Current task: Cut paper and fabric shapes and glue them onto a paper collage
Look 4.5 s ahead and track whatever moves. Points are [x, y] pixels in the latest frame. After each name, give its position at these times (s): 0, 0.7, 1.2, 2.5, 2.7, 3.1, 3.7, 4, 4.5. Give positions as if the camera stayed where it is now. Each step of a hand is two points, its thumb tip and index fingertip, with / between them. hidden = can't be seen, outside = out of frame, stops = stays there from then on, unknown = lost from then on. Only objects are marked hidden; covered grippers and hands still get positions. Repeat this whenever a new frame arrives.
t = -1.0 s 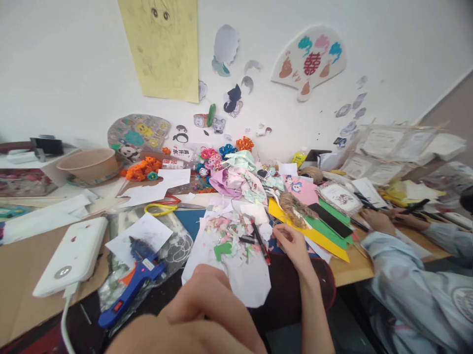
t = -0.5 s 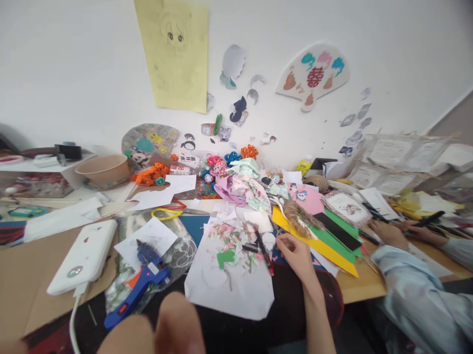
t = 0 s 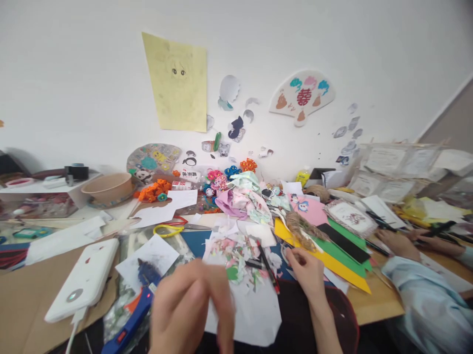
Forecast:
pale green floral fabric: [246, 183] [246, 183] [244, 182] [256, 171] [254, 169] [247, 166] [251, 170] [248, 174] [249, 199]
left hand: [193, 275]/[225, 292] [240, 239]/[240, 247] [242, 242]/[240, 249] [241, 243]/[240, 251] [233, 236]/[234, 242] [234, 237]/[232, 240] stops
right hand: [287, 249]/[288, 259] [248, 203]/[247, 200] [238, 191]/[238, 193] [272, 130]/[267, 141] [265, 131]/[263, 132] [252, 132]/[251, 134] [256, 145]/[256, 147] [255, 154]/[257, 158] [269, 225]/[269, 228]

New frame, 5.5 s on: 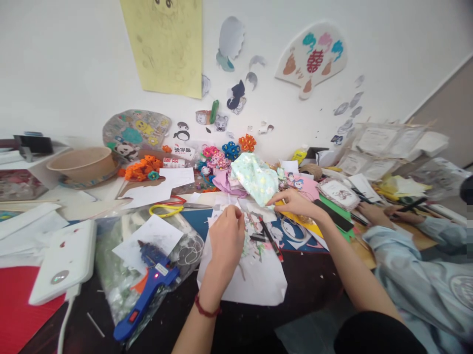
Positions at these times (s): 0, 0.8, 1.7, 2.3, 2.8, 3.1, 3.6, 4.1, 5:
pale green floral fabric: [255, 177] [254, 158] [260, 172] [260, 172] [257, 166] [264, 172] [268, 155] [278, 156] [266, 137]
pink floral fabric: [250, 185] [250, 185] [259, 197] [264, 201] [252, 181] [240, 168] stops
left hand: [240, 216]/[239, 219] [240, 216]/[240, 218] [242, 218]/[240, 220] [243, 219]/[242, 220] [247, 217]/[247, 221] [243, 222]/[244, 224] [247, 226]/[250, 230] [241, 226]/[245, 230] [234, 101]/[237, 96]
right hand: [276, 208]/[267, 207] [267, 148]/[268, 135] [276, 201]/[272, 197] [278, 213]/[273, 203] [268, 165]/[266, 157] [255, 146]/[255, 147] [280, 127]/[279, 132] [280, 109]/[281, 114] [290, 144]/[288, 142]

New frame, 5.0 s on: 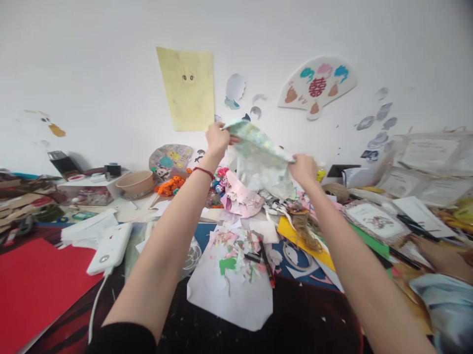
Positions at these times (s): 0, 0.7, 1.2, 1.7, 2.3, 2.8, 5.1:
pale green floral fabric: [259, 160] [247, 200] [229, 213] [235, 209] [247, 205] [244, 220] [221, 207]
left hand: [227, 135]/[232, 131] [205, 198]/[207, 197] [170, 216]/[180, 211] [245, 225]/[245, 221] [244, 205]/[243, 209] [241, 244]/[242, 246] [187, 217]/[188, 211]
right hand: [288, 165]/[287, 163] [294, 196]/[281, 209] [277, 227]/[275, 214] [273, 217]/[271, 215] [277, 220]/[279, 212] [277, 214]/[260, 215] [236, 181]/[237, 179]

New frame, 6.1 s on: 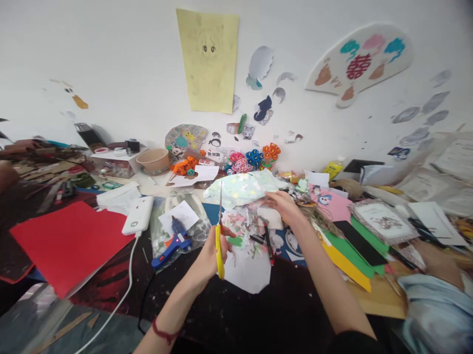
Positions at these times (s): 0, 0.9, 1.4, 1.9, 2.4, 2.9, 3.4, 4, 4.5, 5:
pale green floral fabric: [244, 187] [255, 181] [251, 184] stops
yellow-handled scissors: [220, 236] [221, 176] [237, 206] [256, 242] [258, 228] [259, 230] [262, 233] [259, 233] [257, 230] [257, 229]
left hand: [229, 233]/[232, 236] [235, 178]/[224, 181] unknown
right hand: [264, 193]/[269, 195] [267, 193]/[271, 195] [269, 192]/[269, 201] [271, 192]/[274, 203] [271, 198]/[272, 207] [274, 198]/[270, 195] [271, 200]/[268, 199] stops

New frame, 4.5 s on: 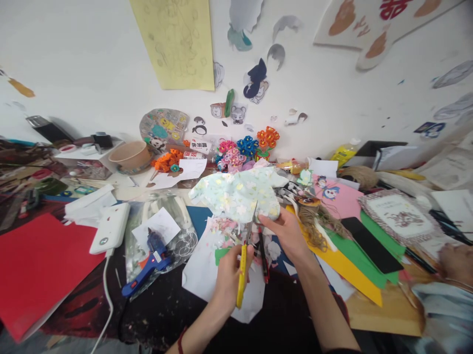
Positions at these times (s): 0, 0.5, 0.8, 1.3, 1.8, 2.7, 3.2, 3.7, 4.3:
yellow-handled scissors: [245, 252] [245, 249] [247, 250] [248, 250] [249, 250] [245, 243] [232, 223] [233, 220] [235, 220]
left hand: [253, 244]/[249, 263] [251, 243]/[249, 261] [255, 244]/[253, 261] [256, 246]/[256, 263] [255, 244]/[256, 261] [254, 237]/[245, 253] [241, 232]/[228, 235] [244, 230]/[228, 228] [246, 228]/[225, 231]
right hand: [260, 215]/[259, 206] [262, 217]/[261, 207] [260, 219]/[259, 211] [261, 221]/[262, 217] [261, 223]/[262, 220] [269, 220]/[269, 216] [272, 224]/[272, 215] [271, 226]/[271, 215] [275, 224]/[276, 217]

